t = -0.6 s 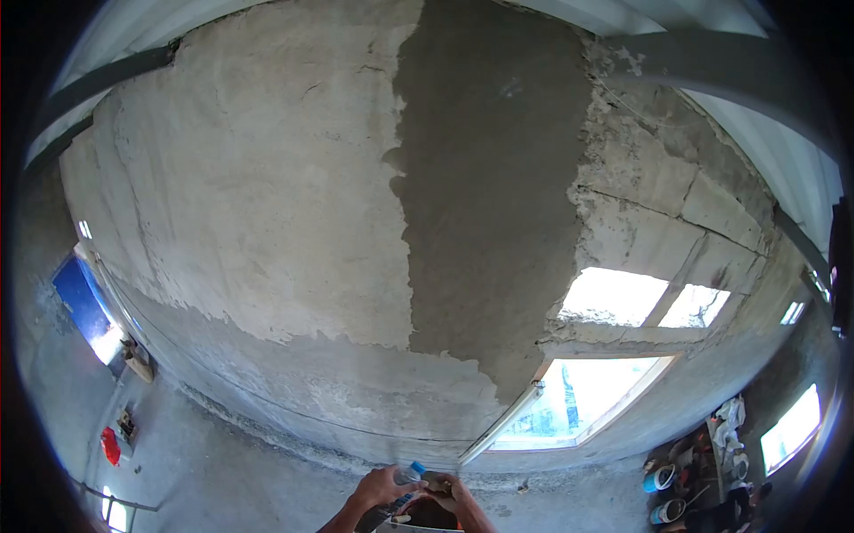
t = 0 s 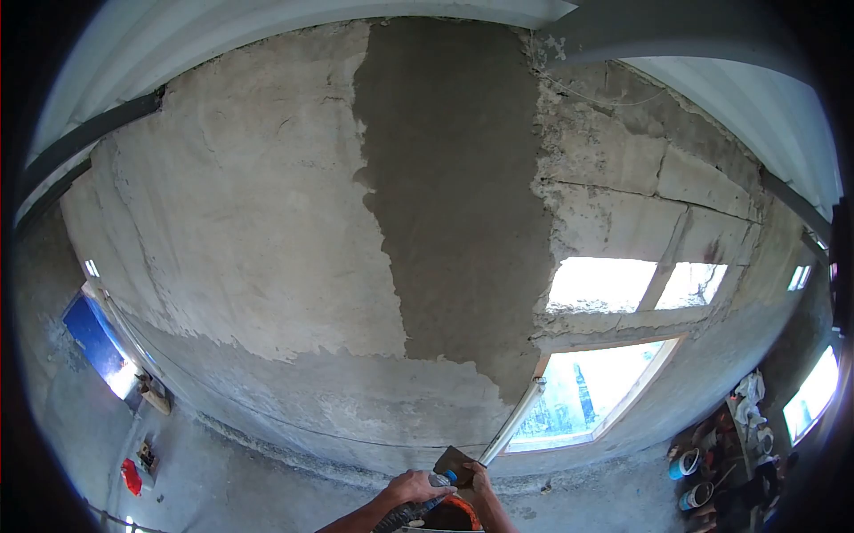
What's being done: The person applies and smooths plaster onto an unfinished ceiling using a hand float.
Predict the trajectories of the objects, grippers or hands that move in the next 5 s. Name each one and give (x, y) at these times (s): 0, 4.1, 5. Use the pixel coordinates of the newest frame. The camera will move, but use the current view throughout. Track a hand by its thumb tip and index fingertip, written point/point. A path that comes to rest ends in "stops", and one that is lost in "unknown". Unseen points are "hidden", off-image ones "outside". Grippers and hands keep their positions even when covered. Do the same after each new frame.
plastic water bottle with blue cap: (411, 502) (377, 473) (395, 476)
small grey plastering float pad: (454, 466) (488, 129) (462, 438)
left hand: (456, 491)/(428, 484) (391, 489)/(368, 474) (413, 476)/(400, 468)
right hand: (464, 463)/(456, 460) (494, 127)/(483, 101) (463, 437)/(461, 433)

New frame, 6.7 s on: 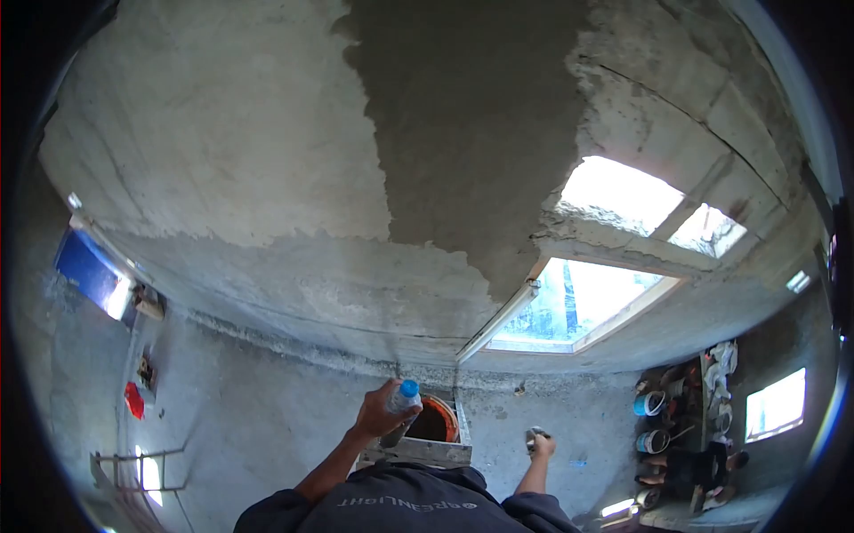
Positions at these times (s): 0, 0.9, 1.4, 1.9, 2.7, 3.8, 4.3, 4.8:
plastic water bottle with blue cap: (400, 406) (361, 401) (359, 395) (361, 396) stops
small grey plastering float pad: (536, 437) (565, 144) (542, 143) (535, 172) (481, 145) (519, 103) (544, 104) (531, 109)
left hand: (423, 412)/(407, 389) (382, 404)/(364, 389) (378, 398)/(358, 384) (379, 396)/(359, 385) (387, 395)/(367, 383) stops
right hand: (540, 436)/(546, 435) (555, 152)/(568, 129) (530, 154)/(545, 124) (531, 179)/(546, 148) (487, 154)/(486, 120) (518, 116)/(517, 85) (532, 120)/(539, 87) (527, 117)/(531, 89)

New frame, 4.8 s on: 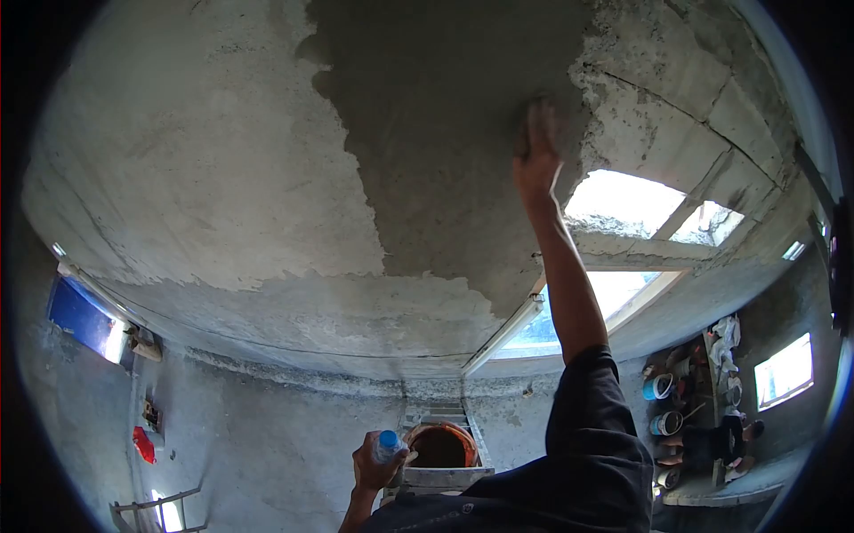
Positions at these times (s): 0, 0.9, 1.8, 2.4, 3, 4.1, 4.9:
plastic water bottle with blue cap: (387, 449) (389, 449) (387, 450) (385, 449) (389, 451) (423, 460) (420, 443)
small grey plastering float pad: (534, 129) (518, 126) (526, 148) (559, 104) (563, 134) (465, 409) (577, 385)
left hand: (410, 450)/(386, 437) (412, 451)/(388, 436) (411, 451)/(386, 437) (409, 450)/(385, 437) (411, 451)/(388, 437) (471, 447)/(437, 428) (441, 436)/(418, 426)
right hand: (529, 137)/(533, 107) (504, 145)/(508, 111) (509, 157)/(520, 128) (547, 124)/(553, 90) (553, 147)/(561, 116) (469, 405)/(467, 401) (584, 384)/(584, 376)

